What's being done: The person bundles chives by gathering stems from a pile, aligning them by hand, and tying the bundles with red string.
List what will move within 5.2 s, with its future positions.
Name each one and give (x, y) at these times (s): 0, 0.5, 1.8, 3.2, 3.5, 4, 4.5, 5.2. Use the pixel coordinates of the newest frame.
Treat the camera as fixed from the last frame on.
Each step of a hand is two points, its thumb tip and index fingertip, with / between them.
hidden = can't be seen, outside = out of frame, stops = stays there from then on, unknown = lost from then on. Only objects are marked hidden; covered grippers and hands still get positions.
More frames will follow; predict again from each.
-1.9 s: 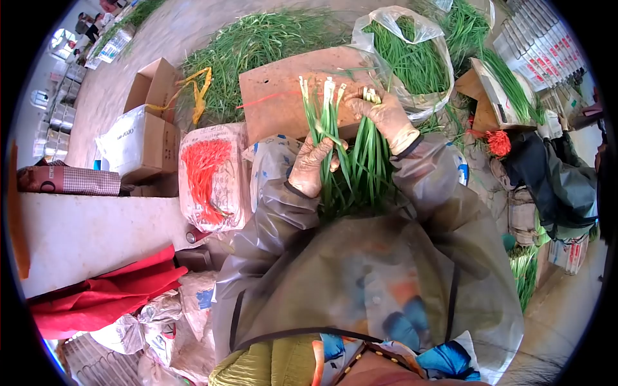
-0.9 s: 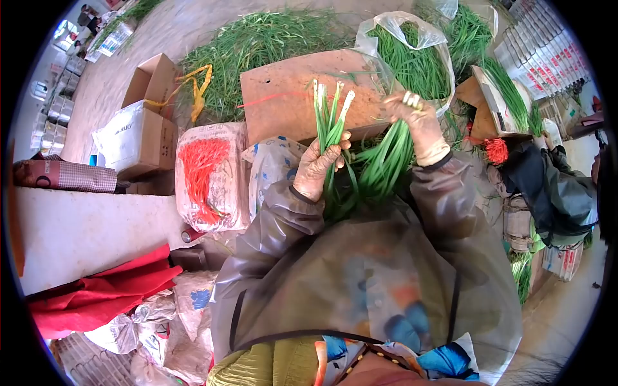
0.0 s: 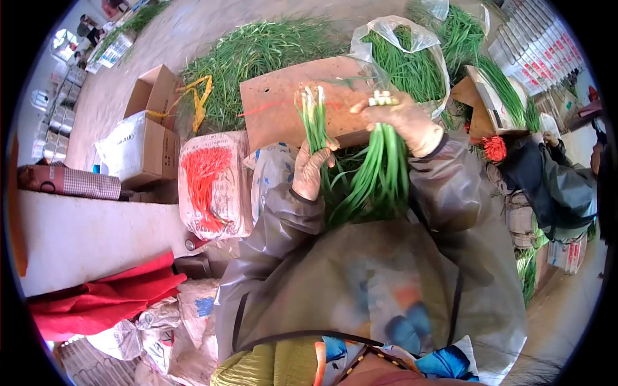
bunch of green chives: (372, 162) (366, 161) (402, 163) (366, 173) (331, 118) (292, 96) (295, 122) (305, 91)
left hand: (327, 151)/(331, 146) (341, 158)/(349, 157) (393, 131)/(399, 129) (381, 149)/(386, 142) (323, 92)/(320, 81) (295, 104)/(282, 97) (295, 102)/(282, 86) (386, 135)/(390, 124)
right hand: (365, 114)/(359, 107) (375, 96)/(376, 91) (408, 119)/(402, 111) (354, 102)/(349, 92) (328, 118)/(334, 94) (287, 106)/(295, 103) (389, 112)/(389, 113) (403, 115)/(402, 116)

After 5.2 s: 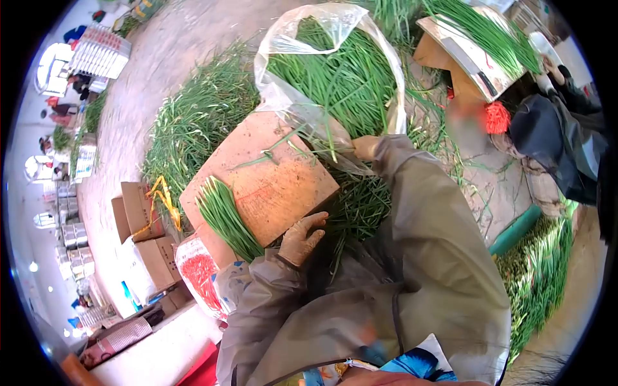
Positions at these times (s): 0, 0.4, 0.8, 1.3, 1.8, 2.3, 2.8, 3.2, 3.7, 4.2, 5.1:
bunch of green chives: hidden hidden hidden hidden hidden (328, 113) (329, 118) (329, 141) (341, 148) (357, 153) (402, 151)
clear plastic bag of chives: (333, 85) (360, 102) (376, 110) (352, 115) (363, 117) (367, 104) stops
left hand: (323, 234)/(325, 215) (353, 179)/(358, 162) (335, 123)/(335, 111) (297, 86)/(297, 79) (284, 106)/(285, 100) (293, 103)/(291, 89) (328, 171)/(312, 150) (349, 157)/(336, 147) (346, 155)/(331, 138) (349, 146)/(344, 131) (357, 158)/(369, 143)
right hand: (353, 155)/(354, 153) (406, 184)/(408, 181) (425, 189)/(420, 180) (350, 65)/(353, 61) (401, 76)/(396, 77) (349, 143)/(352, 110) (344, 154)/(354, 128) (353, 160)/(356, 145) (341, 91)/(336, 94) (350, 99)/(351, 97) (405, 97)/(401, 63)

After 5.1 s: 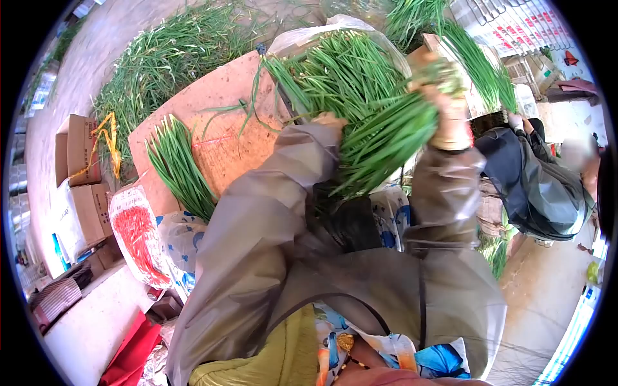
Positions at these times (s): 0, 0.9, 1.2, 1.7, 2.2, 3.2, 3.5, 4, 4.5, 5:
bunch of green chives: (388, 133) (302, 212) (284, 164) (270, 171) (223, 286) (239, 292) (238, 294) (236, 291) (237, 301) (235, 311)
left hand: (333, 131)/(347, 120) (310, 221)/(329, 201) (269, 151)/(293, 140) (262, 159)/(293, 151) (229, 324)/(238, 301) (221, 322)/(210, 297) (217, 316)/(207, 298) (207, 311)/(200, 296) (198, 313)/(204, 304) (192, 320)/(208, 315)
right hand: (425, 87)/(428, 60) (337, 193)/(367, 141) (307, 202)/(302, 147) (292, 210)/(297, 177) (287, 233)/(263, 202) (303, 271)/(308, 238) (284, 243)/(289, 244) (281, 260)/(283, 246) (298, 271)/(300, 259) (300, 254)/(308, 241)

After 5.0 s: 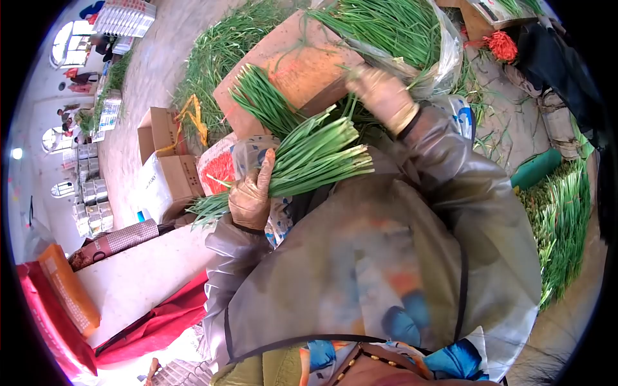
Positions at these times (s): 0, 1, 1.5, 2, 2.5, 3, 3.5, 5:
bunch of green chives: (301, 162) (295, 155) (296, 155) (310, 153) (306, 155) (309, 155) (310, 155) (287, 158)
left hand: (257, 183)/(271, 152) (278, 197)/(312, 180) (292, 204)/(313, 178) (302, 210)/(311, 183) (291, 205)/(303, 184) (294, 206)/(304, 183) (297, 205)/(307, 183) (270, 214)/(290, 201)
right hand: (353, 83)/(359, 74) (356, 93)/(352, 94) (337, 104)/(343, 104) (355, 76)/(349, 77) (347, 95)/(347, 91) (328, 119)/(336, 105) (334, 127)/(345, 119) (360, 106)/(353, 111)

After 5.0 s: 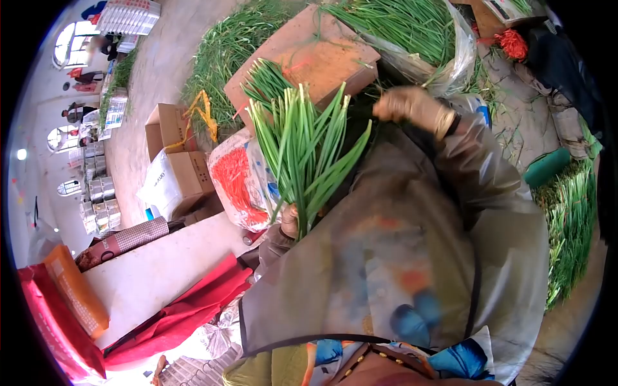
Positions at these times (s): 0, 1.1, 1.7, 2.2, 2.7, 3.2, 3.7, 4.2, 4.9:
bunch of green chives: (305, 154) (317, 153) (323, 154) (317, 155) (307, 149) (355, 145) (346, 158) (347, 146) (395, 88)
left hand: (288, 211)/(307, 198) (308, 211)/(324, 195) (306, 213)/(321, 196) (305, 210)/(317, 196) (309, 209)/(325, 194) (351, 200)/(333, 157) (315, 164)/(320, 121) (320, 117)/(314, 115) (334, 119)/(335, 118)
right hand: (386, 103)/(376, 108) (391, 114)/(391, 108) (340, 104)/(349, 87) (429, 64)/(435, 60) (349, 137)/(328, 135) (363, 93)/(348, 84) (345, 102)/(328, 87) (338, 104)/(332, 90) (439, 8)/outside

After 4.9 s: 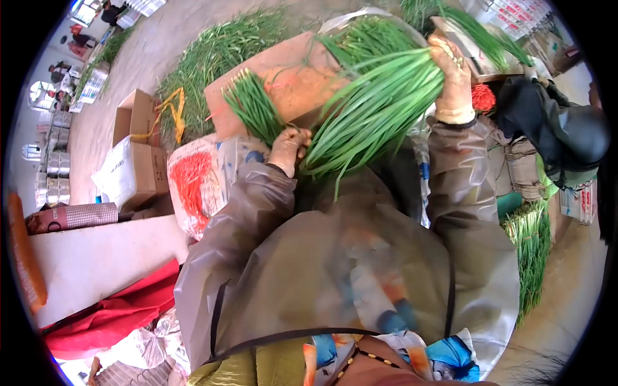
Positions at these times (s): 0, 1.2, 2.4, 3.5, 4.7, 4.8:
bunch of green chives: (372, 111) (316, 154) (285, 127) (257, 119) (262, 82) (262, 82)
left hand: (306, 135)/(307, 135) (324, 108)/(336, 86) (263, 98)/(269, 93) (248, 92)/(222, 90) (330, 115)/(335, 102) (332, 117)/(336, 104)
right hand: (424, 53)/(421, 42) (296, 59)/(284, 55) (273, 148)/(280, 115) (374, 78)/(377, 74) (397, 56)/(408, 45) (398, 56)/(406, 46)

